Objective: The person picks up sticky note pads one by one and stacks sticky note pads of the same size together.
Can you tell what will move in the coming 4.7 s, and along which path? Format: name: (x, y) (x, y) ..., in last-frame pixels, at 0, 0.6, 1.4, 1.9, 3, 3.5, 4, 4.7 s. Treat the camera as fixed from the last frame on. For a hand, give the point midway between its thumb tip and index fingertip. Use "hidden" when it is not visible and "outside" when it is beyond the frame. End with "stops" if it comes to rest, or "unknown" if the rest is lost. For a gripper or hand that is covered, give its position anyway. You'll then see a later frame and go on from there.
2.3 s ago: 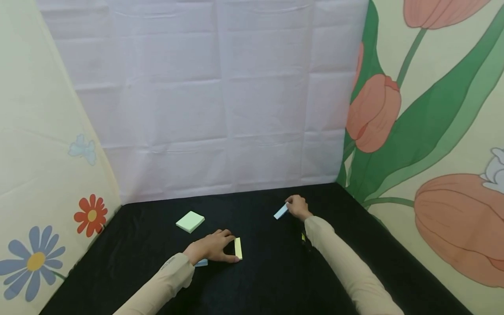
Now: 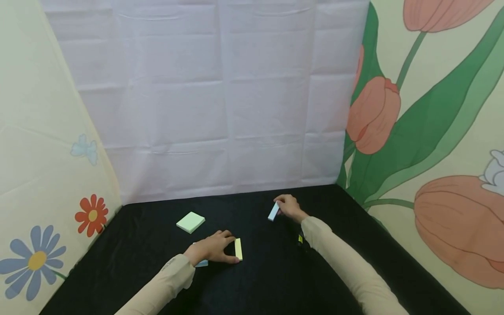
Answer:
narrow blue sticky note pad: (274, 211) (270, 218) (260, 225) (256, 229) (246, 238) (241, 241) (240, 244) (237, 247)
right hand: (287, 202) (280, 209) (270, 216) (265, 219) (253, 228) (247, 231) (246, 233) (247, 237)

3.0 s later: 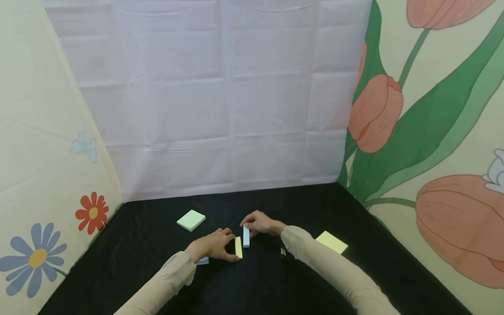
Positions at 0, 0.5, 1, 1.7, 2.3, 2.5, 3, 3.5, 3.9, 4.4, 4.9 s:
narrow blue sticky note pad: (247, 236) (242, 240) (240, 242) (238, 245) stops
right hand: (253, 226) (248, 229) (246, 232) (248, 236) (246, 238) (245, 238) (246, 239) (246, 238) (247, 238) (246, 235) (247, 233)

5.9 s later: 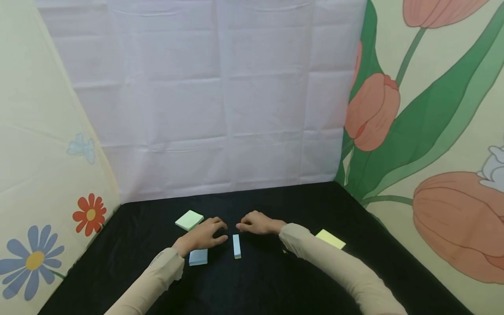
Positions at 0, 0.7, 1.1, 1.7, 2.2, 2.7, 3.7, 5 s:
left hand: (238, 235) (238, 235) (236, 233) (226, 228) (219, 226) (213, 223) (203, 224) (199, 225)
right hand: (249, 230) (259, 233) (265, 234) (270, 235) (279, 235) (285, 238) (295, 242) (321, 243)

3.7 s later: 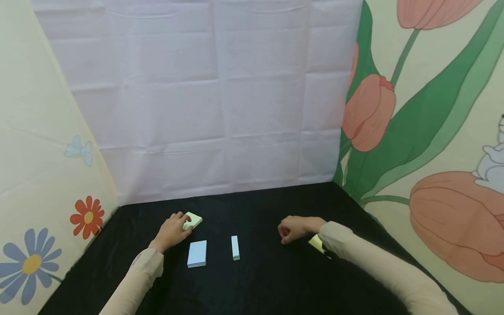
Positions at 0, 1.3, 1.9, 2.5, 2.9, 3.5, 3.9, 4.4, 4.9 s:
square yellow sticky note pad: (320, 243) (320, 243) (320, 243) (320, 243) (320, 243) (320, 243) (328, 245) stops
right hand: (294, 242) (319, 244) (324, 245) stops

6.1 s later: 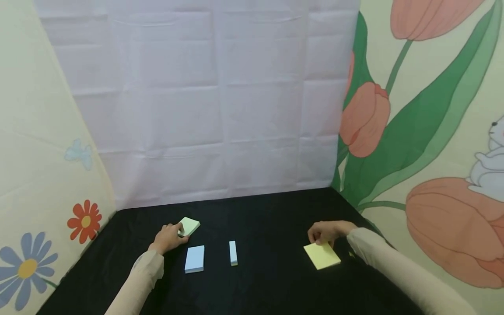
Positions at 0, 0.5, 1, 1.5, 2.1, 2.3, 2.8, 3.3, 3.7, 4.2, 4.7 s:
square yellow sticky note pad: (322, 255) (321, 256) (319, 256) (312, 256) (305, 255) (302, 255) (296, 256) (292, 256) (285, 255) (279, 252) (269, 250)
right hand: (327, 245) (328, 246) (327, 246) (319, 246) (313, 245) (310, 245) (304, 245) (299, 245) (293, 244) (286, 241) (278, 240)

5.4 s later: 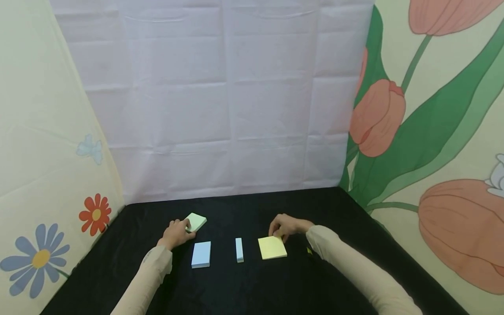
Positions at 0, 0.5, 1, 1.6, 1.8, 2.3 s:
right hand: (284, 238) (284, 239) (287, 245) (290, 247) stops

